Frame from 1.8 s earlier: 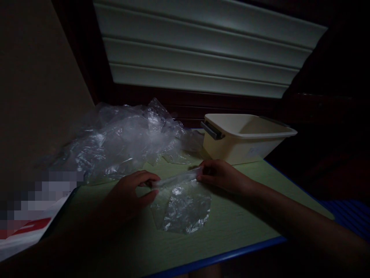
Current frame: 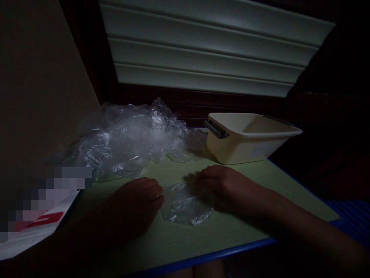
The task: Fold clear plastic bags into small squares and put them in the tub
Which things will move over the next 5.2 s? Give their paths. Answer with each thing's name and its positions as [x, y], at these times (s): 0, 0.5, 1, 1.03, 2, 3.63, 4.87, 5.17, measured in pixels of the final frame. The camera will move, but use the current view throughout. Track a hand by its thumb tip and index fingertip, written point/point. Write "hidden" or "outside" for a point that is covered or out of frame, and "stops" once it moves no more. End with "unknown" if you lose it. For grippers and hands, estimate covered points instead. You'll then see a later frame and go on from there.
clear plastic bag: [186, 202] [182, 205] [187, 202] [187, 202] [185, 193] [183, 192] [183, 185] [183, 182]
left hand: [151, 197]/[156, 208] [150, 203]/[157, 208] [149, 203]/[157, 207] [149, 203]/[157, 207] [165, 192]/[166, 178] [159, 191]/[166, 194] unknown
right hand: [201, 191]/[190, 191] [184, 196]/[178, 194] [221, 183]/[208, 181] [221, 182]/[207, 180] [204, 172]/[203, 175] [203, 182]/[199, 185] [197, 197]/[194, 197] [197, 190]/[195, 192]

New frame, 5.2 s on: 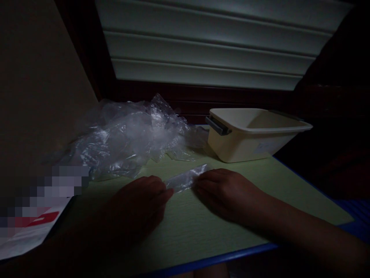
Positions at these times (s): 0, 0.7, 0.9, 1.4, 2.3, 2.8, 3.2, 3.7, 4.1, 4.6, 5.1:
clear plastic bag: [183, 181] [189, 176] [187, 177] [184, 180] [186, 179] [186, 175] [184, 180] [182, 177] [182, 179] [181, 186] [181, 187]
right hand: [197, 190]/[194, 192] [182, 226]/[173, 181] [179, 230]/[171, 184] [183, 220]/[178, 180] [198, 181]/[207, 159] [179, 223]/[171, 185] [193, 191]/[192, 167] [199, 180]/[194, 175] [194, 191]/[188, 195] stops

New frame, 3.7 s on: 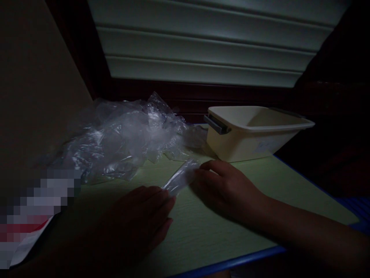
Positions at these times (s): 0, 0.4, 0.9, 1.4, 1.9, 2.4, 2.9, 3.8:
clear plastic bag: [180, 179] [180, 181] [179, 189] [179, 189] [177, 185] [176, 182] [177, 183] [170, 190]
left hand: [167, 209]/[178, 205] [165, 218]/[181, 216] [161, 207]/[175, 201] [161, 203]/[175, 197] [163, 198]/[175, 197] [163, 194]/[169, 199] [170, 187]/[166, 204] [163, 185]/[156, 204]
right hand: [197, 182]/[193, 176] [193, 194]/[186, 197] [193, 197]/[185, 197] [191, 196]/[184, 197] [188, 193]/[186, 197] [187, 205]/[181, 193] [184, 197]/[189, 196] [180, 197]/[173, 197]

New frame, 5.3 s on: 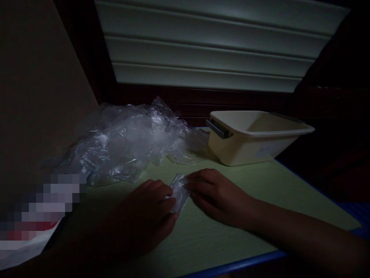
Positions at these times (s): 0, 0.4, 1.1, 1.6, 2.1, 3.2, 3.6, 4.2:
clear plastic bag: [178, 192] [177, 192] [176, 192] [176, 192] [176, 190] [182, 196] [181, 197] [183, 199]
left hand: [171, 209]/[177, 210] [168, 209]/[181, 201] [158, 202]/[174, 199] [159, 202]/[171, 202] [160, 199]/[172, 199] [171, 194]/[177, 189] [165, 199]/[174, 208] [173, 205]/[180, 209]
right hand: [193, 195]/[183, 191] [194, 208]/[180, 207] [190, 203]/[180, 204] [188, 209]/[180, 205] [188, 213]/[177, 196] [188, 194]/[187, 193] [184, 201]/[183, 206] [186, 194]/[183, 190]

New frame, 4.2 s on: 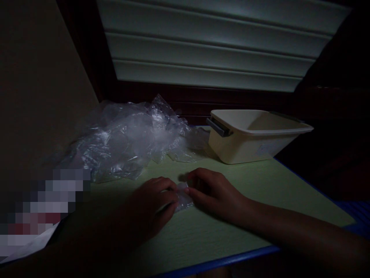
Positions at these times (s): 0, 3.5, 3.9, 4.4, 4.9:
clear plastic bag: [183, 196] [240, 130] hidden hidden hidden
left hand: [174, 201]/[181, 205] [159, 188]/[161, 184] [156, 184]/[151, 184] stops
right hand: [186, 191]/[184, 186] [226, 105]/[222, 106] [170, 127]/[166, 127] [165, 154]/[162, 141] [163, 159]/[164, 137]

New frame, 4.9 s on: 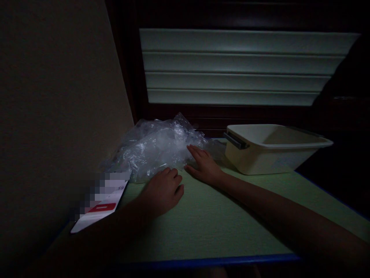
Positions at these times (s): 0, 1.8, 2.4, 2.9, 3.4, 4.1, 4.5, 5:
clear plastic bag: hidden [216, 205] [208, 200] [205, 191] [208, 195] [207, 199] [208, 200] [208, 203]
left hand: [181, 185]/[179, 186] [192, 179]/[190, 181] [182, 169]/[179, 173] [176, 173]/[179, 170] [188, 184]/[192, 190] [190, 180]/[195, 178] [194, 197]/[195, 185] [194, 223]/[195, 182]
right hand: [186, 166]/[186, 147] [213, 161]/[218, 181] [214, 163]/[217, 171] [220, 170]/[218, 170] [210, 180]/[202, 166] [205, 191]/[199, 175] [207, 189]/[199, 176] [207, 192]/[199, 174]

